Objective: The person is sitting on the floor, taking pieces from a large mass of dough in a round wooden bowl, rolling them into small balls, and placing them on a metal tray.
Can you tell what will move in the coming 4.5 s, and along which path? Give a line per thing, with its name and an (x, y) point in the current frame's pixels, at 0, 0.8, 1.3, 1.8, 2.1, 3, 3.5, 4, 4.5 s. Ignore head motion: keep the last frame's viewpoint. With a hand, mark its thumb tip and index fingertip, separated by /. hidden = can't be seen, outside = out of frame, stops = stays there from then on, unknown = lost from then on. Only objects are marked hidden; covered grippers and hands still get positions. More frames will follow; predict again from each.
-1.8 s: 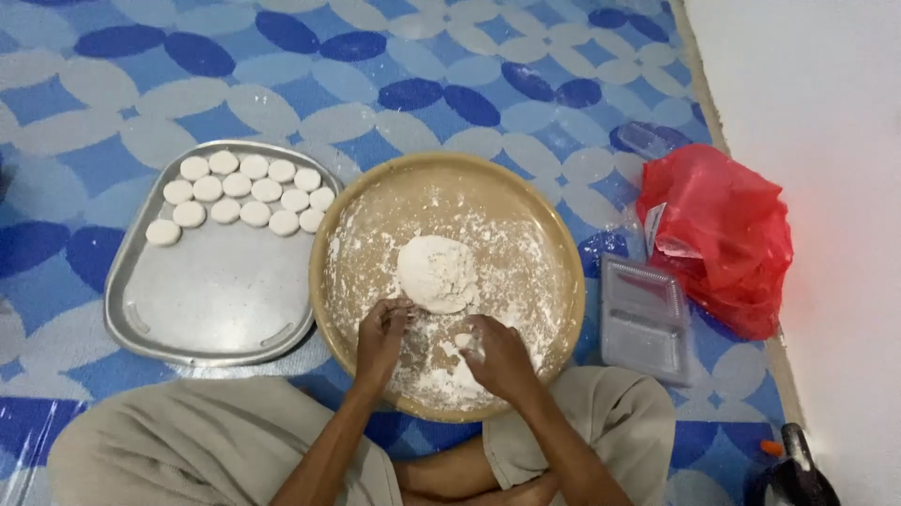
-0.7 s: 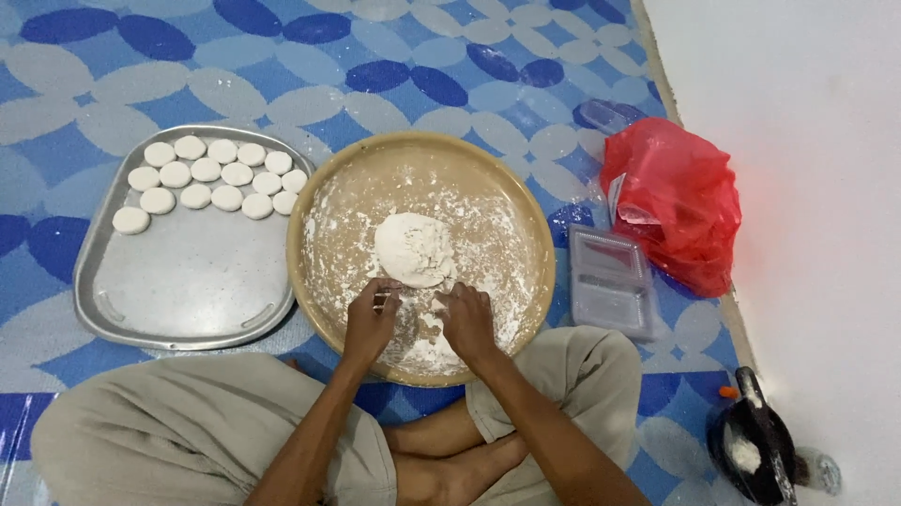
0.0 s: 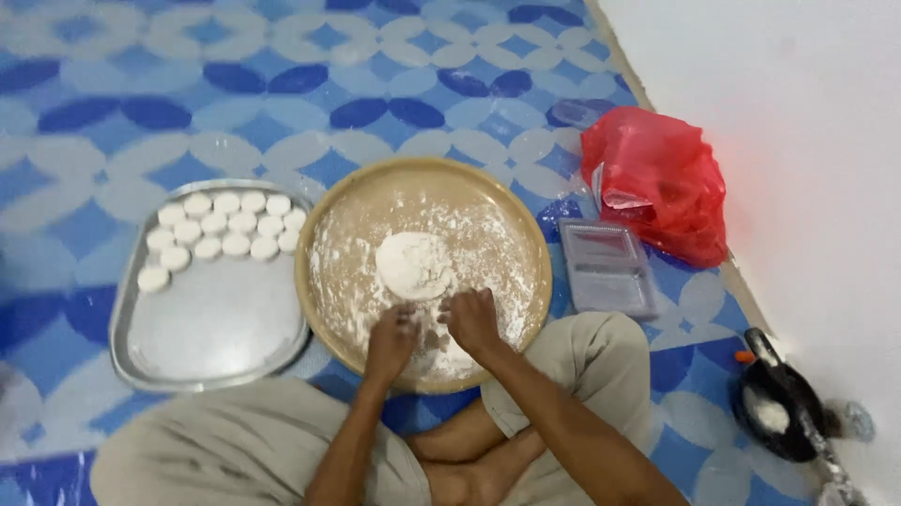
small white dough piece: hidden hidden (390, 305) (399, 311) (416, 309) (470, 301) (451, 303) (431, 305) (406, 303)
left hand: (415, 322)/(414, 315) (445, 321)/(456, 294) (393, 308)/(395, 291) (372, 290)/(405, 294) (392, 295)/(432, 298) (404, 303)/(403, 293) (405, 302)/(404, 289) (426, 323)/(429, 288) (409, 304)/(410, 301)
right hand: (442, 315)/(445, 316) (450, 304)/(444, 307) (486, 285)/(456, 292) (425, 325)/(425, 291) (435, 317)/(420, 292) (486, 284)/(471, 292) (502, 286)/(484, 305) (440, 312)/(435, 309) (438, 326)/(442, 300)

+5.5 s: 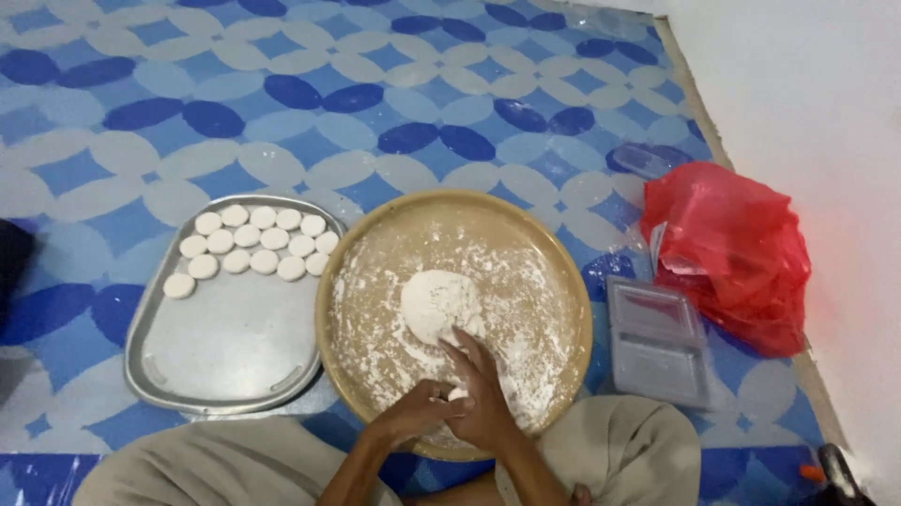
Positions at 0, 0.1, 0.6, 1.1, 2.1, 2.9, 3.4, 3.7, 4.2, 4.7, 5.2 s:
small white dough piece: (458, 395) (457, 395) (453, 386) (453, 392) (442, 369) (442, 369) (486, 349) (498, 330) (494, 329) (486, 329) (492, 340)
left hand: (465, 400)/(466, 405) (467, 413)/(471, 410) (462, 394)/(461, 401) (458, 389)/(459, 404) (451, 371)/(459, 381) (440, 366)/(442, 375) (419, 358)/(428, 354) stops
right hand: (446, 395)/(440, 342) (440, 404)/(423, 351) (445, 395)/(433, 363) (444, 405)/(429, 348) (444, 388)/(440, 350) (440, 394)/(441, 351) (487, 362)/(493, 342) (497, 343)/(506, 323) (501, 343)/(507, 322) (488, 342)/(494, 325) (508, 342)/(498, 330)

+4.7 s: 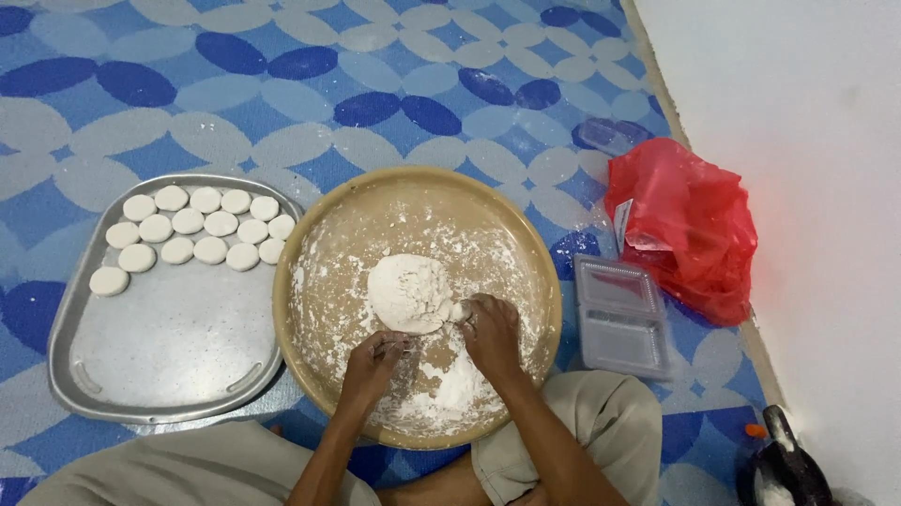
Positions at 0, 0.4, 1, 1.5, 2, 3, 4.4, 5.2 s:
small white dough piece: (459, 312) (465, 323) (463, 336) (461, 346) (476, 341) (480, 338) (464, 338) (463, 347)
right hand: (461, 326)/(466, 308) (481, 325)/(471, 314) (496, 317)/(488, 350) (468, 346)/(464, 326) (494, 328)/(481, 317) (491, 323)/(480, 314) (471, 326)/(464, 330) (478, 328)/(459, 329)

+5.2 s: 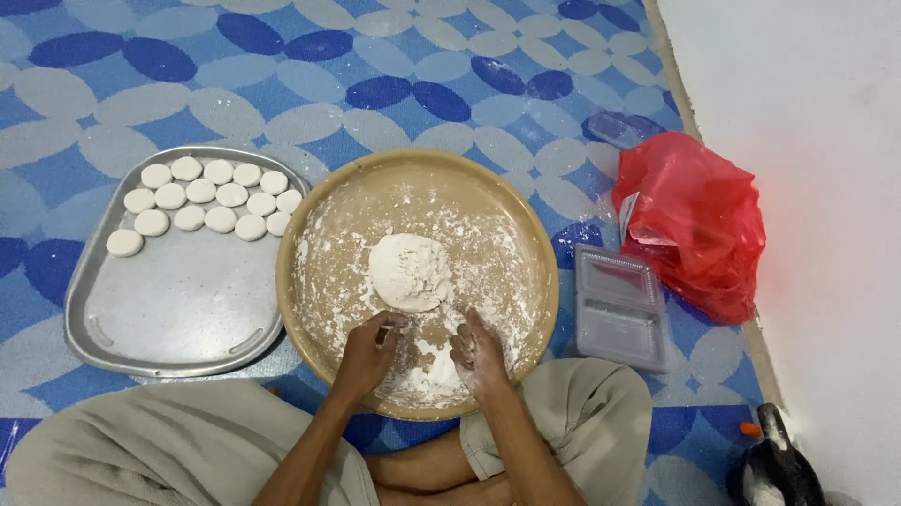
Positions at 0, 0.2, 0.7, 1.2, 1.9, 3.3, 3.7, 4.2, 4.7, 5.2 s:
small white dough piece: (464, 329) (463, 331) (462, 337) (463, 339) (465, 341) (413, 335) (489, 290) (480, 293) (472, 296) (464, 299)
left hand: (391, 332)/(405, 325) (393, 335)/(405, 328) (393, 337)/(406, 329) (394, 337)/(406, 327) (391, 334)/(407, 326) (408, 326)/(416, 333) (386, 308)/(394, 308) (391, 311)/(401, 308) (386, 317)/(397, 313) (387, 319)/(399, 311)
right hand: (479, 311)/(461, 311) (509, 308)/(474, 314) (469, 318)/(472, 316) (486, 312)/(472, 318) (481, 313)/(471, 317) (407, 347)/(406, 315) (486, 298)/(493, 285) (443, 327)/(455, 297) (449, 321)/(476, 282) (469, 316)/(475, 294)

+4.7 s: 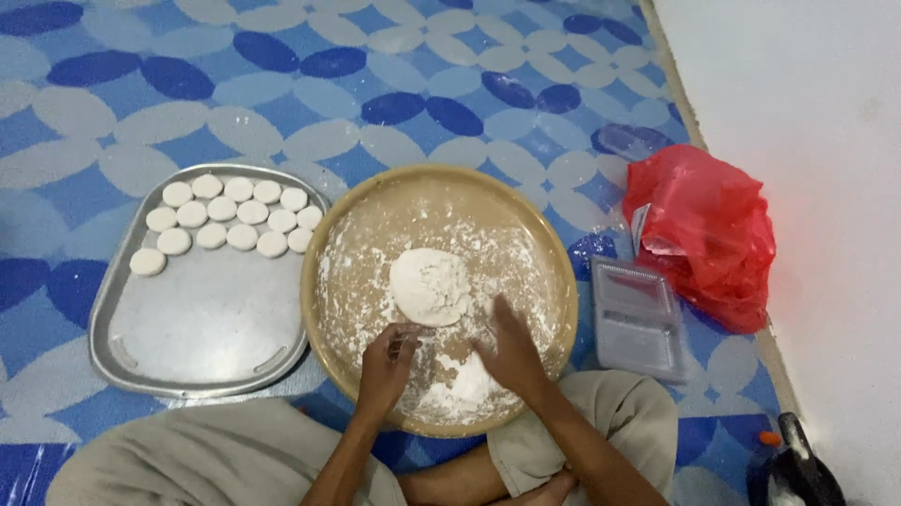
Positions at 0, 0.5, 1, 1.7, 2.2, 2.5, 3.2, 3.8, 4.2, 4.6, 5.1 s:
small white dough piece: (490, 312) (482, 315) (498, 308) (496, 308) (496, 308) (448, 344) (442, 351) (439, 363) (435, 364) (433, 357) (440, 355)
left hand: (410, 336)/(419, 330) (411, 337)/(422, 329) (412, 338)/(422, 332) (414, 340)/(422, 334) (416, 336)/(425, 332) (436, 345)/(433, 336) (440, 354)/(441, 340) (436, 358)/(445, 360) (441, 359)/(436, 347) (438, 360)/(434, 348) (437, 351)/(435, 354)
right hand: (471, 338)/(496, 299) (487, 331)/(492, 310) (491, 320)/(498, 292) (457, 346)/(479, 302) (492, 320)/(504, 307) (445, 364)/(457, 331) (439, 367)/(438, 337) (435, 381)/(432, 342) (430, 382)/(428, 347) (438, 374)/(435, 348) (442, 372)/(438, 339)

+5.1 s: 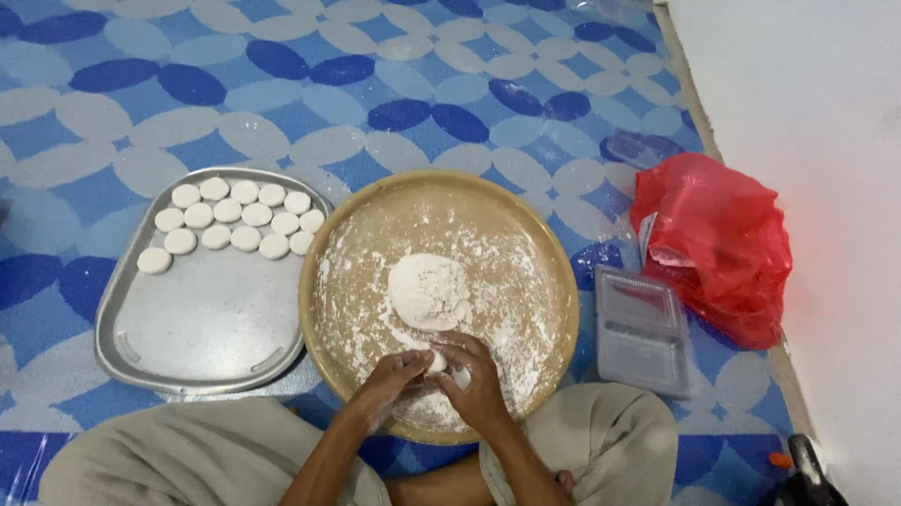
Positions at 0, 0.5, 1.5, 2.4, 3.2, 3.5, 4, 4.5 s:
left hand: (432, 357)/(432, 360) (429, 365)/(428, 345) (426, 357)/(432, 355) (418, 358)/(425, 357) (427, 356)/(425, 345) stops
right hand: (436, 379)/(433, 346) (424, 385)/(427, 348) (423, 380)/(428, 352) (419, 374)/(422, 350) (410, 381)/(418, 355) (417, 376)/(424, 352) (414, 381)/(422, 353) (412, 380)/(425, 354)

